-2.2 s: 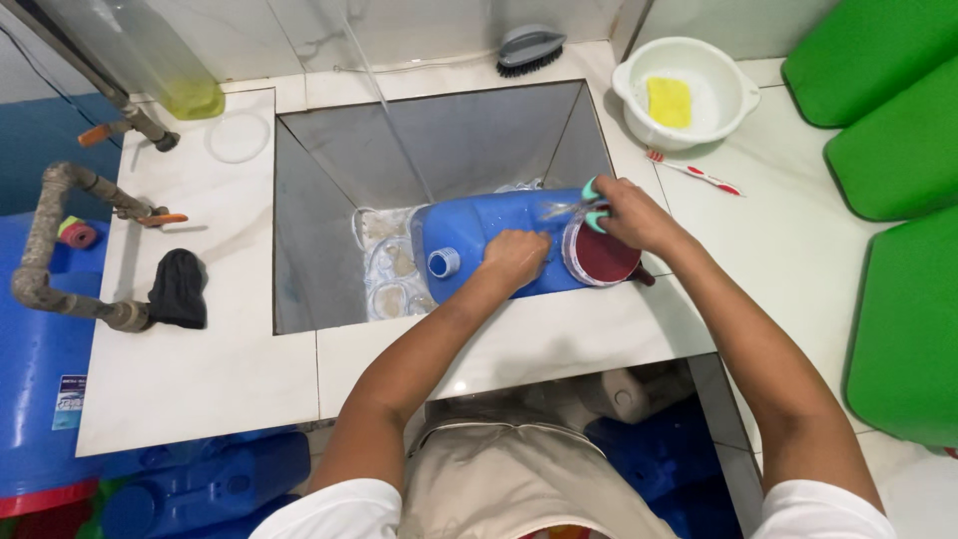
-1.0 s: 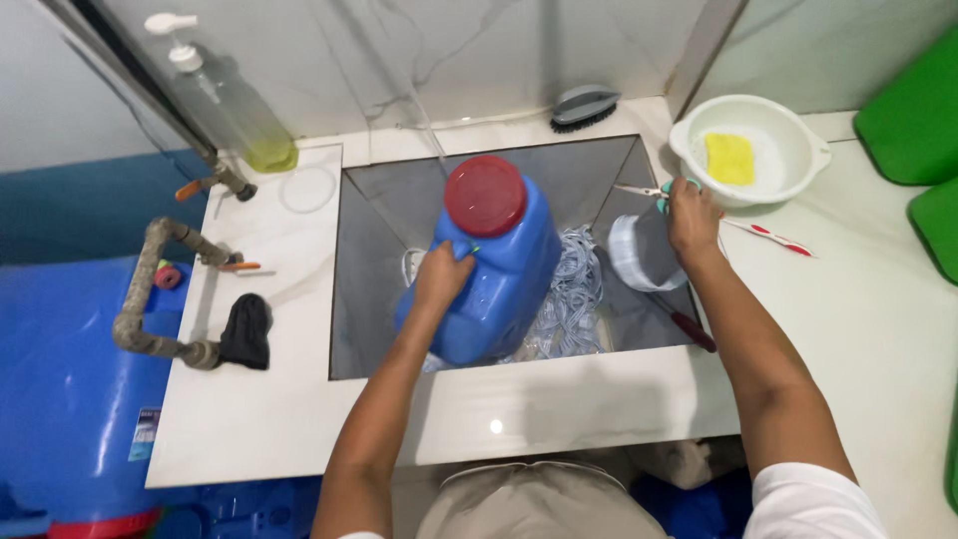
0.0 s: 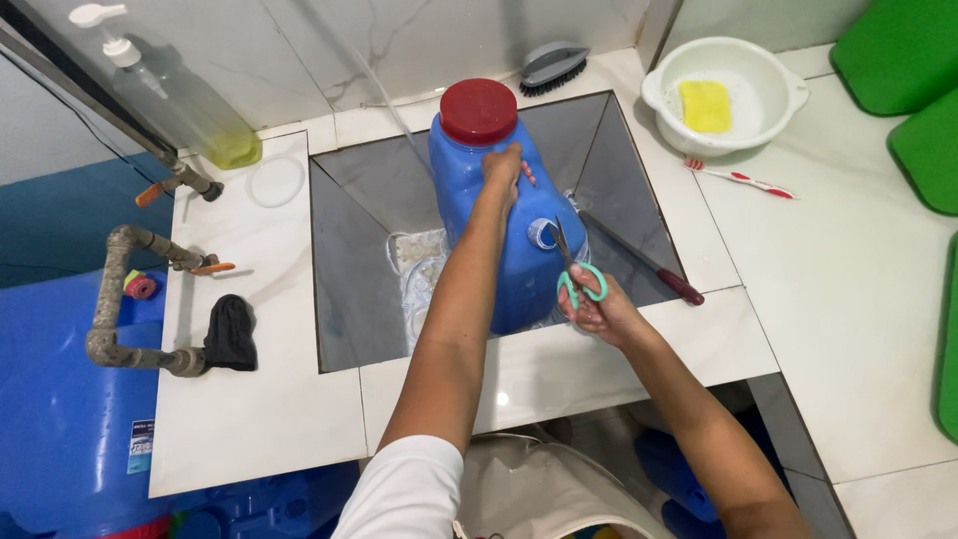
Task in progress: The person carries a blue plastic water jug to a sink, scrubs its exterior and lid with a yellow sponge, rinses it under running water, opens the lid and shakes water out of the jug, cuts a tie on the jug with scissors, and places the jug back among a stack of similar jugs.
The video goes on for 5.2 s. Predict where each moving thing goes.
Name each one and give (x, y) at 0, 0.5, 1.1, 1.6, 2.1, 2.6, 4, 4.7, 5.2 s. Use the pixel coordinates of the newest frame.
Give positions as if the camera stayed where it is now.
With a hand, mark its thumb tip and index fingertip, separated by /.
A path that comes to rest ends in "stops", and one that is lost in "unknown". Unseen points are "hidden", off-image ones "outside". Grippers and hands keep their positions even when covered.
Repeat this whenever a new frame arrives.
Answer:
blue plastic water jug: (506, 225) (507, 226) (510, 222) (508, 217) (516, 217) (506, 217) (507, 216) (449, 244) (440, 254)
red round jug lid: (477, 111) (485, 113) (496, 115) (497, 113) (509, 108) (559, 131) (560, 166) (373, 191) (361, 206)
teal-handled scissors: (573, 269) (595, 243) (623, 246) (629, 225) (602, 200) (700, 217) (739, 216) stops
yellow sponge: (705, 105) (705, 105) (705, 105) (705, 105) (705, 105) (705, 105) (531, 117) (404, 256) (476, 224)
small white plastic seal band: (543, 234) (558, 241) (585, 240) (577, 231) (583, 225) hidden hidden hidden hidden
left hand: (526, 141)/(526, 155) (530, 142)/(533, 157) (548, 145)/(553, 159) (548, 137)/(552, 152) (553, 137)/(557, 152) (529, 183)/(512, 192) (527, 199)/(502, 198) (389, 229)/(380, 254) (375, 238)/(368, 265)
right hand: (580, 256)/(570, 291) (568, 245)/(578, 241) (593, 249)/(595, 249) (606, 227)/(613, 224) (603, 216)/(611, 194) (702, 236)/(720, 242) (508, 142)/(519, 132) (421, 282)/(413, 273) (469, 225)/(470, 208)

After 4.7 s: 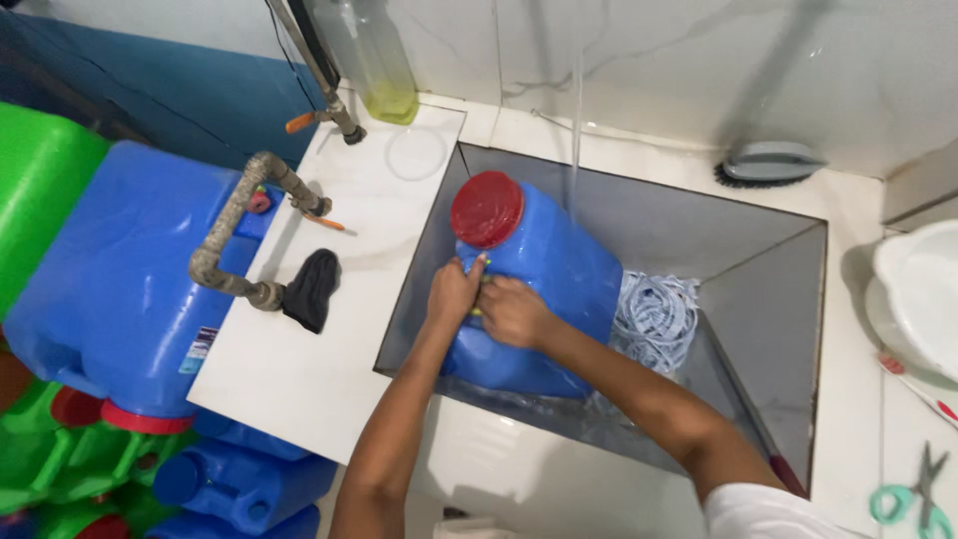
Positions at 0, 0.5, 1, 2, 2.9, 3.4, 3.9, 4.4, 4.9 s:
blue plastic water jug: (536, 296) (521, 298) (516, 294) (644, 299) (586, 318) (535, 314) (516, 307) (544, 310) (585, 305)
red round jug lid: (486, 208) (467, 214) (466, 212) (650, 371) (470, 316) (428, 344) (430, 342) (496, 345) (658, 286)
yellow sponge: (485, 296) (574, 298) (600, 304) hidden (668, 237) (634, 284) (586, 322) (548, 277) (937, 305)
left hand: (483, 255)/(463, 271) (466, 254)/(447, 273) (462, 255)/(444, 272) (685, 274)/(686, 225) (575, 300)/(582, 260) (474, 258)/(463, 243) (456, 248)/(451, 249) (495, 240)/(462, 218) (601, 256)/(583, 228)
right hand: (489, 325)/(486, 310) (566, 287)/(576, 269) (586, 295)/(606, 284) (679, 290)/(644, 297) (673, 232)/(649, 230) (607, 279)/(632, 263) (562, 322)/(577, 306) (564, 291)/(554, 281) (757, 191)/(743, 177)

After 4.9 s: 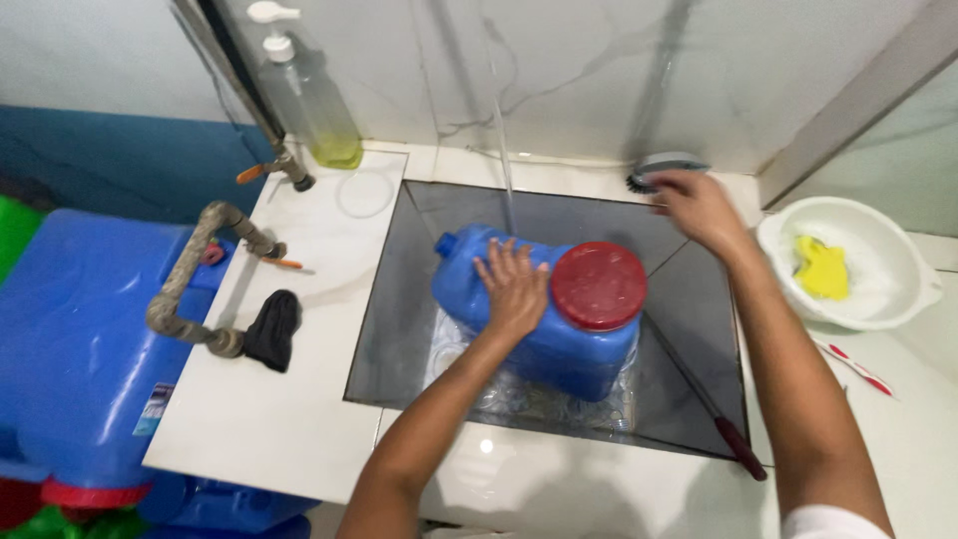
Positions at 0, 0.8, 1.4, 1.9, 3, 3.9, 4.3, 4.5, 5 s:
blue plastic water jug: (539, 311) (531, 296) (506, 305) (509, 297) (509, 298) (557, 304) (578, 309) (584, 309) (566, 305)
red round jug lid: (599, 284) (557, 213) (461, 221) (474, 216) (476, 212) (626, 285) (667, 287) (669, 295) (642, 298)
left hand: (546, 264)/(527, 242) (532, 230)/(507, 211) (477, 271)/(466, 287) (473, 267)/(462, 268) (468, 261)/(449, 253) (558, 295)/(555, 280) (594, 298)/(594, 288) (594, 295)/(596, 287) (570, 298)/(569, 283)
right hand: (663, 192)/(651, 182) (504, 168)/(498, 181) (506, 166)/(507, 172) (506, 167)/(499, 180) (500, 159)/(495, 173) (600, 315)/(591, 266) (637, 315)/(630, 260) (632, 301)/(651, 248) (644, 336)/(614, 267)

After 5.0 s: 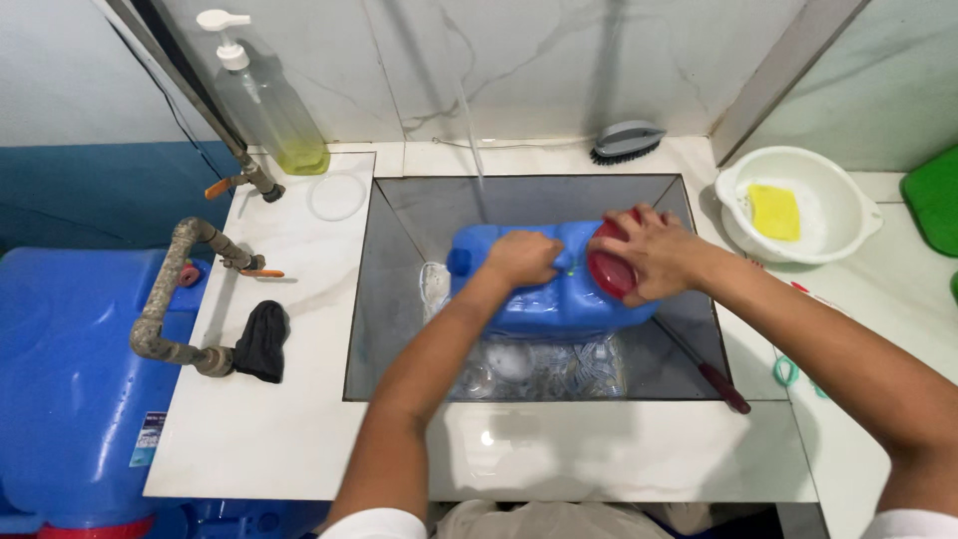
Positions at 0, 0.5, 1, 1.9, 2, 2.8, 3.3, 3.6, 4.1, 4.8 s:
blue plastic water jug: (551, 280) (525, 307) (510, 309) (503, 305) (503, 303) (500, 284) (501, 277) (483, 294) (496, 268) (500, 280)
red round jug lid: (623, 258) (520, 184) (477, 162) (482, 145) (466, 166) (655, 237) (761, 310) stops
left hand: (553, 272)/(551, 258) (506, 314)/(504, 299) (495, 315)/(490, 302) (481, 312)/(474, 299) (480, 312)/(472, 298) (464, 261)/(448, 253) (481, 226)/(468, 245) (449, 237)/(446, 250) (476, 238)/(454, 222) (493, 222)/(478, 224)
right hand: (628, 297)/(592, 236) (541, 180)/(530, 162) (475, 198)/(479, 188) (500, 194)/(485, 189) (493, 206)/(475, 202) (640, 238)/(646, 240) (568, 195)/(561, 190) (461, 169)/(455, 178) (470, 158)/(462, 162) (490, 237)/(476, 195)

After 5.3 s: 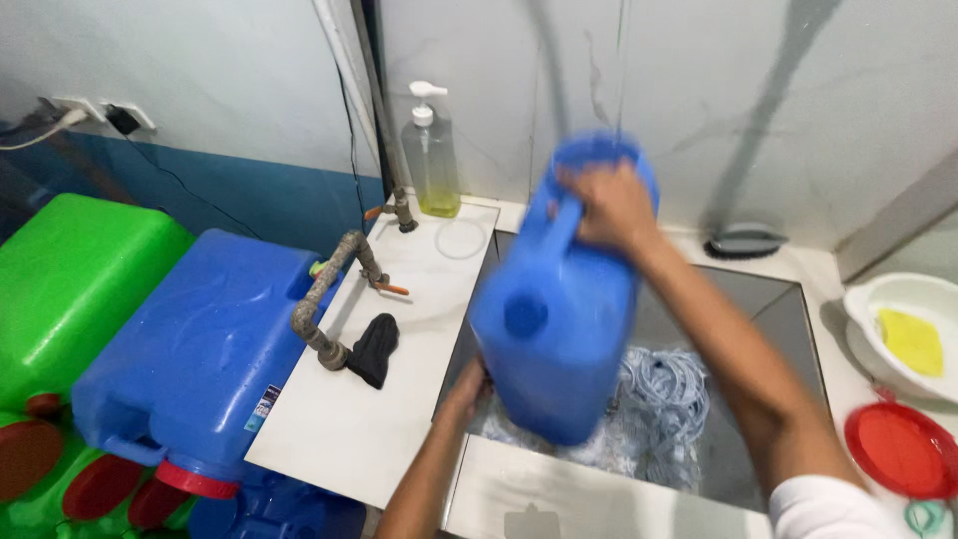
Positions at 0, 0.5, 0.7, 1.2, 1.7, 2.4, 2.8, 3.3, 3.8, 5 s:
blue plastic water jug: (561, 299) (472, 244) (485, 190) (489, 192) (490, 201) (528, 239) (693, 262) (771, 292) (790, 300) (763, 304)
orange valve lever: (392, 289) (392, 289) (392, 289) (392, 289) (392, 289) (392, 289) (392, 289) (385, 268) (382, 284) (384, 284)
left hand: (489, 333)/(504, 342) (330, 358)/(351, 327) (337, 320)/(366, 309) (329, 305)/(355, 293) (332, 315)/(359, 305) (343, 290)/(373, 282) (512, 149)/(521, 129) (367, 229)/(372, 226) (366, 241)/(360, 236) (382, 255)/(358, 234)
right hand: (559, 215)/(566, 177) (550, 98)/(571, 78) (575, 67)/(588, 42) (582, 68)/(616, 64) (563, 75)/(597, 76) (640, 186)/(658, 152) (664, 319)/(689, 280) (645, 342)/(673, 306) (651, 351)/(678, 317) (656, 352)/(671, 320)

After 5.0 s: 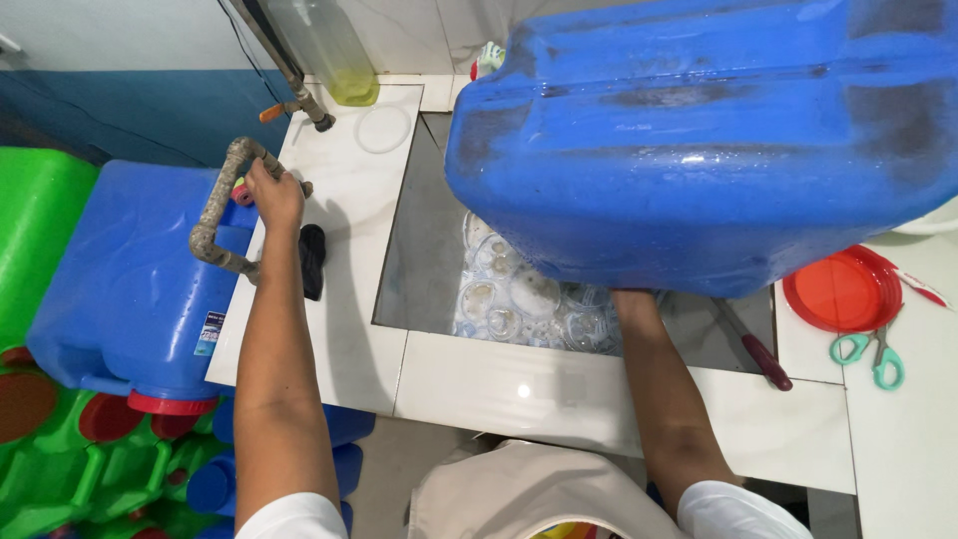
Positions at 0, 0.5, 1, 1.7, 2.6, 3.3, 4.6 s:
blue plastic water jug: (696, 150) (689, 123) (646, 83) (586, 226) (552, 228) (497, 227) (544, 224)
red round jug lid: (843, 287) (843, 287) (843, 287) (843, 287) (843, 287) (841, 274) (820, 276)
left hand: (286, 158)/(254, 137) (352, 177)/(311, 157) (373, 117)/(405, 90) (492, 143)/(496, 110) (536, 208)/(534, 193) (464, 222)/(457, 204) (525, 197)/(510, 200)
right hand: (587, 219)/(603, 183) (591, 215)/(601, 180) (587, 179)/(594, 137) (638, 189)/(638, 156) (623, 115)/(627, 114) (790, 286)/(809, 276) (817, 171)/(855, 126)

